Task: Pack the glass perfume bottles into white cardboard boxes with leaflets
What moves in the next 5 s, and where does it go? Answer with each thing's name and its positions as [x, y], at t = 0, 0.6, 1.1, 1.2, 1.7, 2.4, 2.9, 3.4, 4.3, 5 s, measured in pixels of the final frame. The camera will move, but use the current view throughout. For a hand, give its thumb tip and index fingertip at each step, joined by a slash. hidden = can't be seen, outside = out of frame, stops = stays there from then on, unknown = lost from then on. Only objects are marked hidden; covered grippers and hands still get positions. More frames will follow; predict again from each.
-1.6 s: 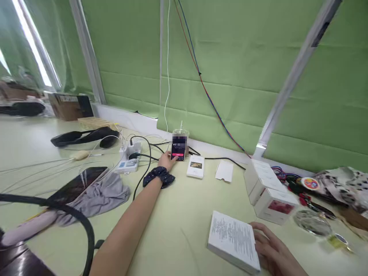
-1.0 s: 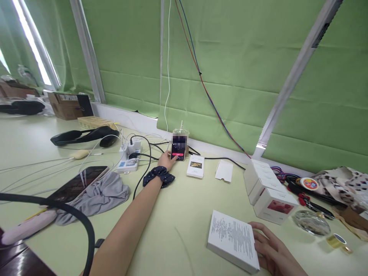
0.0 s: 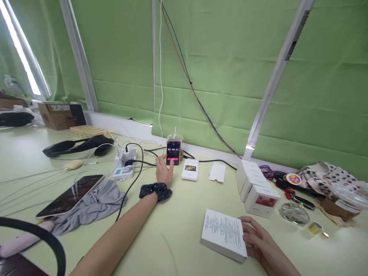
white printed perfume carton: [224, 235] [228, 216] [221, 214] [222, 216] [217, 223] [199, 214] [187, 175] [204, 189] [210, 200] [190, 163]
white folded cardboard insert: hidden hidden hidden hidden [241, 230] [232, 227] [232, 228] [229, 237] [229, 237] [230, 226]
left hand: [172, 159]/[167, 154] [231, 238]/[226, 201] [219, 222]/[222, 194] [216, 223]/[225, 198] [210, 237]/[221, 205] [194, 230]/[204, 202] [190, 178]/[179, 166] [207, 185]/[208, 182] [209, 196]/[208, 190] [197, 162]/[188, 156]
right hand: [242, 232]/[238, 221] [250, 224]/[243, 208] [234, 222]/[228, 216] [235, 223]/[230, 220] [237, 222]/[242, 233] [236, 229]/[246, 219] [237, 243]/[243, 207] [227, 214]/[228, 201] [215, 207]/[214, 204] [241, 223]/[244, 208]

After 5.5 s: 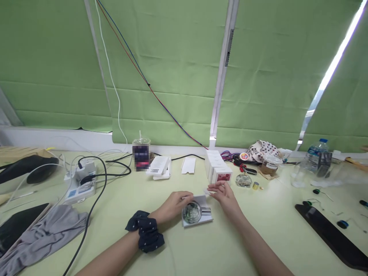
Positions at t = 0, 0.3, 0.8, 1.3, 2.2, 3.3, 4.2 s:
white folded cardboard insert: [198, 211] [191, 202] [190, 192] [191, 190] [185, 157] [181, 159] [181, 159]
round glass perfume bottle, green print: [192, 212] [189, 213] [192, 208] [209, 206] [208, 205] [243, 197] [245, 188]
silver perfume cap: [206, 211] [204, 209] [212, 205] [220, 200] [219, 197] [273, 186] [261, 188]
left hand: [194, 196]/[193, 203] [188, 196]/[186, 199] [183, 184]/[185, 177] [182, 196]/[187, 185] [189, 159]/[182, 155] [244, 202]/[241, 194] [248, 193]/[245, 186]
right hand: [213, 188]/[217, 186] [196, 222]/[194, 202] [204, 218]/[190, 202] [213, 204]/[208, 203] [211, 199]/[209, 196] [263, 183]/[263, 184] [255, 190]/[257, 186]

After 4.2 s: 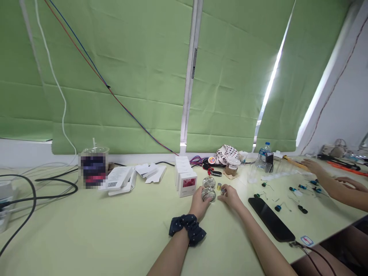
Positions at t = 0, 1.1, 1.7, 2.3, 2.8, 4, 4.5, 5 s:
white perfume carton with red picture: [188, 184] [185, 178] [182, 200] [152, 214] [151, 222] [129, 212] [115, 178] [112, 177]
left hand: [211, 199]/[209, 193] [194, 189]/[193, 177] [175, 210]/[180, 195] [154, 230]/[159, 197] [152, 238]/[158, 205] [124, 227]/[140, 198] [127, 177]/[126, 163] [153, 200]/[152, 202]
right hand: [219, 195]/[221, 190] [226, 195]/[225, 195] [178, 201]/[182, 187] [157, 212]/[154, 197] [156, 217]/[156, 205] [166, 207]/[166, 208] [165, 198]/[164, 203] [161, 221]/[161, 213]

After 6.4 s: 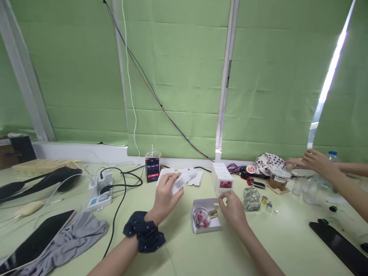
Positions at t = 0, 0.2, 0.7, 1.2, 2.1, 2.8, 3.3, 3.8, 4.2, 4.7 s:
white perfume carton with red picture: [178, 181] [187, 192] [191, 205] [177, 183] [172, 169] stops
white folded cardboard insert: [206, 215] [206, 223] [206, 223] [206, 223] [205, 207] [189, 158] [193, 164] stops
round glass perfume bottle, pink print: [201, 217] [201, 217] [201, 217] [201, 217] [205, 218] [223, 212] [223, 215] [233, 216] [234, 217] [241, 216]
gold perfume cap: [213, 214] [213, 214] [213, 214] [213, 214] hidden hidden [237, 214] [236, 205] [251, 191] [261, 201]
left hand: [180, 185]/[181, 173] [196, 205]/[199, 192] [192, 219]/[201, 194] [175, 187]/[185, 176] [201, 196]/[200, 197] [188, 161]/[186, 156] [231, 220]/[231, 212] [237, 220]/[229, 213] [238, 223]/[230, 214] [246, 221]/[236, 211]
right hand: [213, 198]/[216, 200] [199, 191]/[197, 183] [194, 209]/[193, 192] [212, 196]/[210, 193] [204, 233]/[204, 208] [221, 224]/[222, 206] [226, 225]/[224, 204] [234, 209]/[226, 202] [247, 190]/[240, 187] [250, 197]/[247, 199]

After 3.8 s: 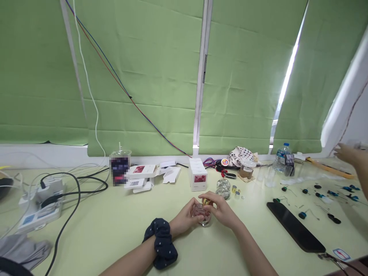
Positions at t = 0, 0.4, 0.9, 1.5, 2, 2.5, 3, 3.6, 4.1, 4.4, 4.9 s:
round glass perfume bottle, pink print: [202, 214] [202, 215] [210, 212] [222, 199] [223, 204] stops
gold perfume cap: [206, 202] [219, 186] [229, 195] hidden hidden hidden [251, 207] stops
white perfume carton with red picture: [200, 181] [200, 181] [200, 181] [200, 181] [200, 181] [201, 180] [183, 205] [183, 210] [178, 208] [177, 209] [167, 198]
left hand: [206, 216]/[200, 210] [207, 219]/[201, 211] [215, 216]/[207, 208] [224, 204]/[222, 196] [211, 193]/[209, 183] [198, 185]/[201, 178] [183, 221]/[189, 195] [185, 229]/[188, 201] [177, 225]/[180, 197] [176, 225]/[179, 200] [187, 212]/[180, 200]
right hand: [204, 205]/[197, 199] [216, 186]/[210, 184] [220, 191]/[218, 194] [237, 202]/[240, 203] [248, 196]/[247, 196] [252, 193]/[251, 192] [188, 208]/[178, 201] [188, 206]/[187, 198] [190, 208]/[188, 202] [180, 209]/[180, 211] [179, 207]/[174, 208]

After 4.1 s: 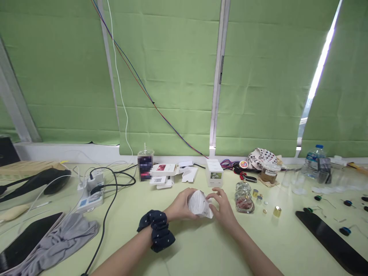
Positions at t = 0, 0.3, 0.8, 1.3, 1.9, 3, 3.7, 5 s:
white perfume carton with red picture: [199, 204] [198, 204] [189, 193] [179, 186] [166, 155] [183, 184] [183, 186] hidden
white folded cardboard insert: hidden hidden [197, 210] [203, 197] [202, 207] [195, 214] [195, 214] [203, 208]
left hand: [198, 219]/[200, 193] [197, 219]/[199, 196] [208, 208]/[201, 196] [172, 198]/[180, 176] [163, 150]/[173, 156] [190, 186]/[189, 181] [191, 188]/[191, 182] unknown
right hand: [211, 205]/[208, 198] [201, 204]/[201, 207] [200, 202]/[195, 203] [209, 196]/[208, 198] [208, 199]/[211, 203] [196, 193]/[196, 194] [196, 194]/[195, 193] [213, 194]/[213, 198]

